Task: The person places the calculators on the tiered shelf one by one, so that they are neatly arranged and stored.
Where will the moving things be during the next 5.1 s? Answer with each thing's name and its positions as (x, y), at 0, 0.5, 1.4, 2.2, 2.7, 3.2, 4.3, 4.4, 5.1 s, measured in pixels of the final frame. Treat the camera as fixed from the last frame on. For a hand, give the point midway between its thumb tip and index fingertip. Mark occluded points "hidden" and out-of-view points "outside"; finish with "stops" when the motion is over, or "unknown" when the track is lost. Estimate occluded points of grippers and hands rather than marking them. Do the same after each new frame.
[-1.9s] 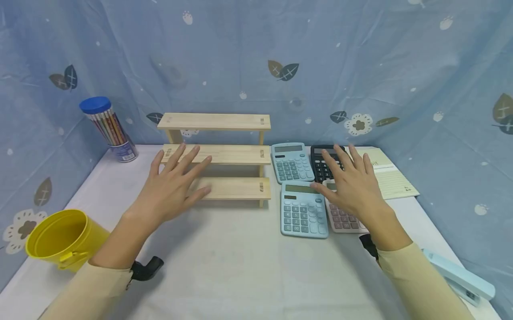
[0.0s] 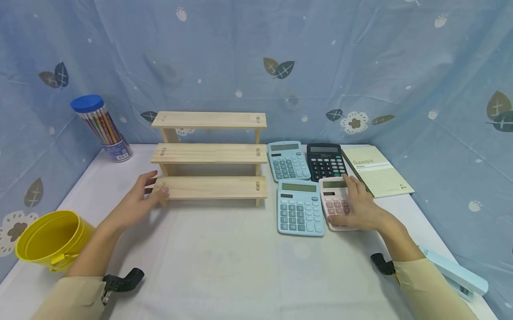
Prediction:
pink calculator: (341, 204) (341, 200) (342, 187) (310, 159) (275, 138) (246, 129) (207, 116) (204, 114) (192, 112)
right hand: (338, 198) (338, 202) (345, 184) (311, 159) (276, 140) (245, 128) (202, 117) (200, 118) (190, 119)

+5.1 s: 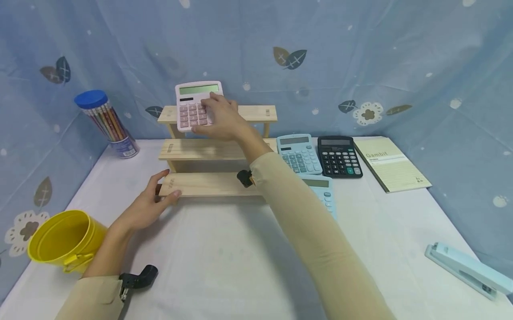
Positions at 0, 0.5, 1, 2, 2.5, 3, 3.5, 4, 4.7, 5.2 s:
right hand: (197, 114) (190, 112) (195, 114) (234, 142) (266, 163) (295, 173) (306, 185) (302, 187) (307, 193) (316, 194)

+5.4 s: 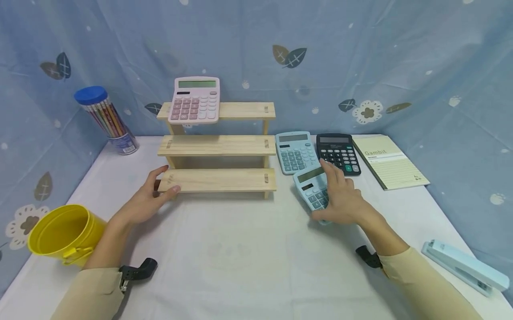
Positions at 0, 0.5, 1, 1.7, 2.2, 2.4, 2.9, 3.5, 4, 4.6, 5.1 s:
light blue calculator: (318, 193) (320, 173) (305, 149) (272, 128) (255, 108) (253, 104) (248, 105) (245, 104) (244, 100) stops
right hand: (318, 187) (323, 170) (308, 149) (270, 128) (253, 109) (249, 104) (241, 107) (244, 104) (239, 100) (241, 97) (259, 103)

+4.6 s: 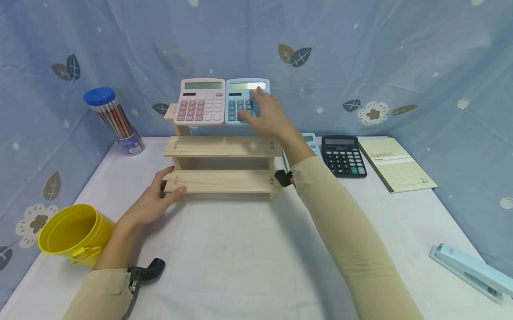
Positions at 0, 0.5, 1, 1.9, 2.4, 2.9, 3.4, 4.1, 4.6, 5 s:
black calculator: (344, 156) (344, 156) (344, 156) (344, 156) (344, 156) (343, 156) (344, 155) (350, 148) (343, 144) (324, 145)
right hand: (246, 99) (264, 105) (294, 126) (322, 143) (334, 151) (335, 154) (340, 154) (348, 143) (340, 143) (323, 148)

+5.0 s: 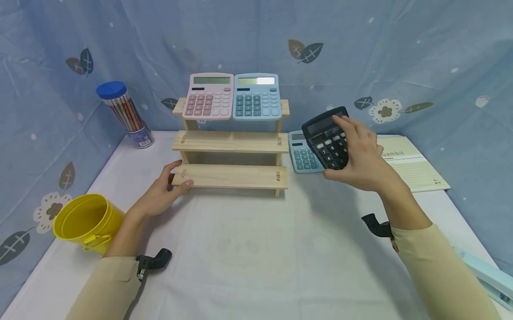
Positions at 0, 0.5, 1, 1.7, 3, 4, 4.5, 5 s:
black calculator: (332, 142) (301, 154) (272, 160) (250, 152) (228, 143) (210, 137) (206, 134) (206, 134)
right hand: (331, 145) (301, 159) (272, 168) (250, 157) (230, 151) (207, 142) (201, 140) (201, 143)

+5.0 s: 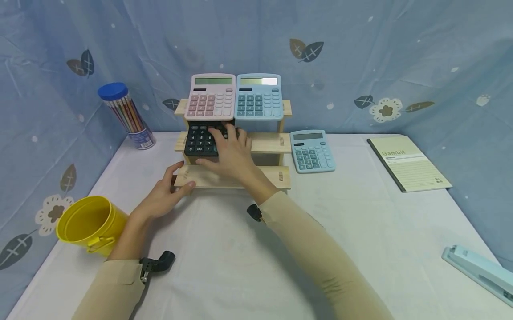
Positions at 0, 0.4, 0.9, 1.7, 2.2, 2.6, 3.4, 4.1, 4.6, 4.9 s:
light blue calculator: (312, 151) (312, 151) (312, 151) (312, 151) (312, 151) (312, 150) (313, 153) (324, 159) (321, 156) (307, 157)
right hand: (204, 144) (227, 156) (265, 153) (298, 141) (303, 145) (305, 145) (309, 147) (322, 153) (319, 154) (305, 157)

